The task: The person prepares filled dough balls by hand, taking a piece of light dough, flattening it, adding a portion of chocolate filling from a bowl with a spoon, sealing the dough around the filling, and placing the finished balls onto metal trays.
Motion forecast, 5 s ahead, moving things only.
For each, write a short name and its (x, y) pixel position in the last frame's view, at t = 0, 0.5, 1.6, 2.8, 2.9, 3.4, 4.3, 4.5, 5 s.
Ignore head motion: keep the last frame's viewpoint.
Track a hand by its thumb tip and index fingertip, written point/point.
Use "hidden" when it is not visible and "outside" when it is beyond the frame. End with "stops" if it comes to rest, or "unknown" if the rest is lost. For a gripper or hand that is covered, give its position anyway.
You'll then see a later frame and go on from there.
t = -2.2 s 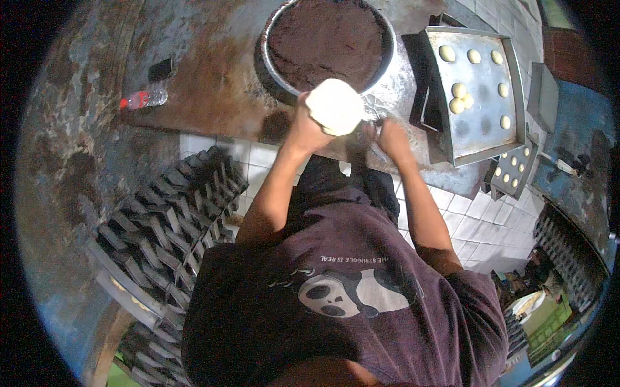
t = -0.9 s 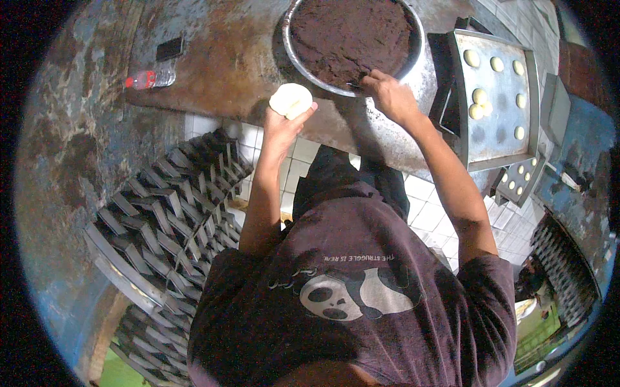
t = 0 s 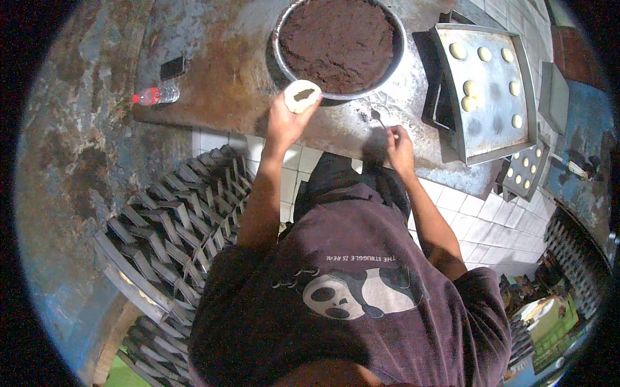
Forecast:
metal spoon: (381, 121) hidden (395, 138) stops
pale dough piece: (302, 96) (370, 118) (406, 109) (526, 114) (524, 116) (497, 90) stops
pale dough piece: (479, 100) (479, 100) (479, 100) (479, 100) (479, 100) (479, 100) (477, 101) (473, 99) (491, 100)
left hand: (319, 98)/(312, 91) (372, 135)/(375, 112) (401, 94)/(407, 96) (519, 124)/(526, 102) (515, 124)/(523, 104) (485, 94)/(494, 65) (473, 126)/(475, 117) (467, 118)/(468, 115) (481, 70)/(484, 92)
right hand: (387, 131)/(388, 129) (372, 126)/(375, 101) (397, 128)/(405, 82) (529, 136)/(529, 124) (530, 131)/(532, 118) (492, 94)/(498, 86) (478, 114)/(475, 98) (471, 109)/(468, 100) (481, 110)/(482, 102)

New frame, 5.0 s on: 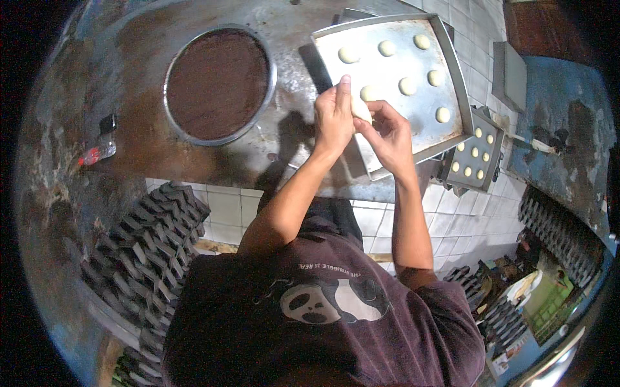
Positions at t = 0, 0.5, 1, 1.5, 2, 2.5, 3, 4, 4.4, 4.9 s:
metal spoon: (283, 163) (283, 163) (288, 158) (218, 131) (199, 142) (210, 151) (237, 154) (281, 160) stops
pale dough piece: (360, 109) (214, 129) (199, 154) (168, 163) (176, 158) (176, 148) (196, 171) (176, 177) (196, 168) (301, 145)
left hand: (344, 76)/(362, 99) (195, 97)/(211, 97) (211, 155)/(207, 145) (185, 163)/(178, 155) (190, 162)/(183, 152) (190, 153)/(187, 143) (214, 182)/(217, 163) (190, 169)/(194, 149) (209, 154)/(219, 139) (336, 154)/(336, 129)
right hand: (354, 123)/(360, 111) (220, 86)/(225, 90) (297, 159)/(298, 152) (229, 136)/(225, 128) (209, 142)/(203, 137) (231, 167)/(216, 153) (197, 198)/(187, 156) (194, 170)/(187, 156) (202, 181)/(194, 143) (298, 154)/(318, 114)

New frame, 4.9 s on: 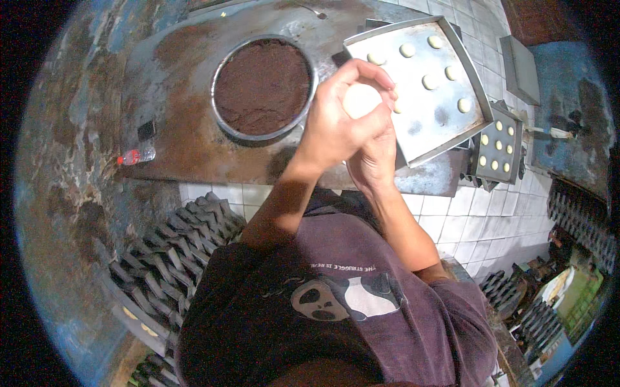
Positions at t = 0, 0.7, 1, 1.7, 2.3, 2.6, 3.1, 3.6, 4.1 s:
metal spoon: (323, 157) (323, 157) (323, 157) (323, 157) (323, 157) hidden hidden hidden (287, 143)
pale dough piece: (361, 101) (434, 102) (456, 118) (439, 117) stops
pale dough piece: (399, 106) (399, 106) (399, 106) (399, 106) (395, 107) (385, 111) (308, 116) (280, 149) (210, 160)
left hand: (388, 106)/(385, 88) (446, 117)/(444, 89) (453, 131)/(459, 107) (363, 124)/(349, 99) (352, 134)/(343, 110) (363, 103)/(364, 98) (279, 80)/(298, 91) (282, 157)/(278, 134) (214, 159)/(220, 148)
right hand: (357, 113)/(366, 88) (452, 131)/(452, 115) (456, 121)/(458, 112) (446, 102)/(451, 94) (401, 116)/(393, 106) (390, 107)/(387, 108) (312, 90)/(314, 98) (275, 108)/(295, 128) (296, 148)/(291, 139)

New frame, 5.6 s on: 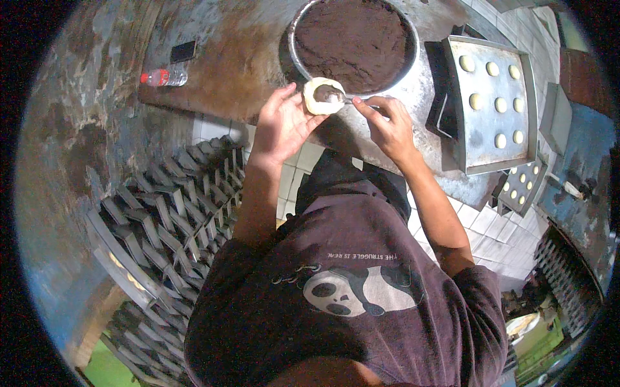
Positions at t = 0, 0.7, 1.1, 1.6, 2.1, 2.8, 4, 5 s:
metal spoon: (345, 99) (387, 132) (400, 143) stops
pale dough piece: (324, 96) (373, 109) (383, 109) (387, 113) (405, 113) (503, 136) (524, 153) (488, 144)
left hand: (290, 82)/(324, 85) (338, 87)/(368, 91) (375, 121)/(385, 103) (374, 104)/(387, 97) (398, 102)/(396, 101) (498, 131)/(482, 98) (510, 154)/(519, 132) (422, 152)/(417, 115)
right hand: (370, 116)/(354, 102) (370, 139)/(378, 86) (395, 112)/(395, 97) (379, 135)/(381, 88) (398, 124)/(410, 101) (499, 139)/(493, 122) (518, 162)/(523, 143) (455, 133)/(473, 117)

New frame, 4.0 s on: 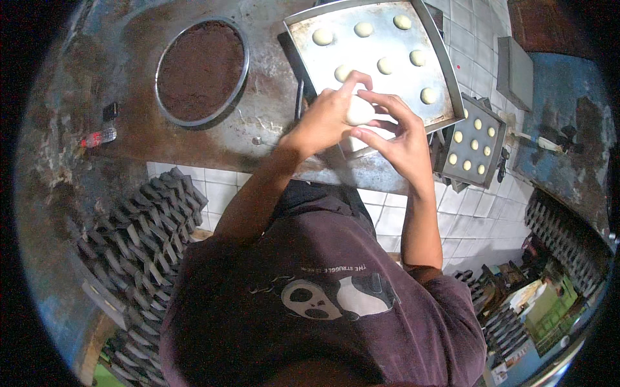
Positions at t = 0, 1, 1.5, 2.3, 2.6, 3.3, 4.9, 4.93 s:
metal spoon: (265, 144) (265, 144) (265, 144) (265, 144) (265, 144) (265, 144) (206, 114) (204, 114)
pale dough piece: (343, 73) (343, 73) (343, 73) (314, 79) (214, 98) (147, 127) (149, 153) (149, 152)
left hand: (365, 118)/(366, 85) (282, 151)/(262, 116) (287, 141)/(274, 106) (263, 98)/(263, 86) (196, 73)/(226, 89) (128, 109)/(147, 109) (163, 150)/(161, 147) (164, 150)/(162, 147)
right hand: (357, 126)/(365, 97) (334, 116)/(356, 92) (359, 113)/(357, 114) (317, 79)/(318, 76) (213, 106)/(224, 96) (147, 83)/(159, 100) (214, 117)/(210, 106) (212, 116)/(209, 108)

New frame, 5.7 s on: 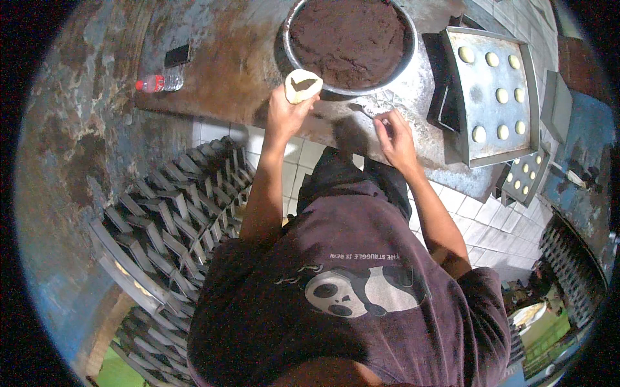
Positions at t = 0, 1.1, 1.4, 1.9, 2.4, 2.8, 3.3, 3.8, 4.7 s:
metal spoon: (365, 111) (386, 127) (386, 127) (386, 127) (386, 127) (386, 127) (386, 127) (386, 127) hidden
pale dough piece: (302, 86) (371, 100) (370, 101) (383, 82) (441, 76) (502, 117) (495, 104) (470, 96) (464, 94)
left hand: (318, 92)/(317, 85) (384, 129)/(385, 98) (374, 101)/(384, 93) (394, 89)/(396, 76) (469, 84)/(453, 51) (540, 152)/(547, 129) (512, 122)/(521, 94) (472, 99)/(475, 62) (453, 110)/(442, 102)
right hand: (379, 124)/(379, 119) (382, 111)/(391, 97) (368, 140)/(381, 74) (411, 110)/(420, 66) (468, 96)/(459, 81) (508, 122)/(500, 108) (514, 141)/(514, 123) (473, 102)/(477, 86) (519, 101)/(515, 85)

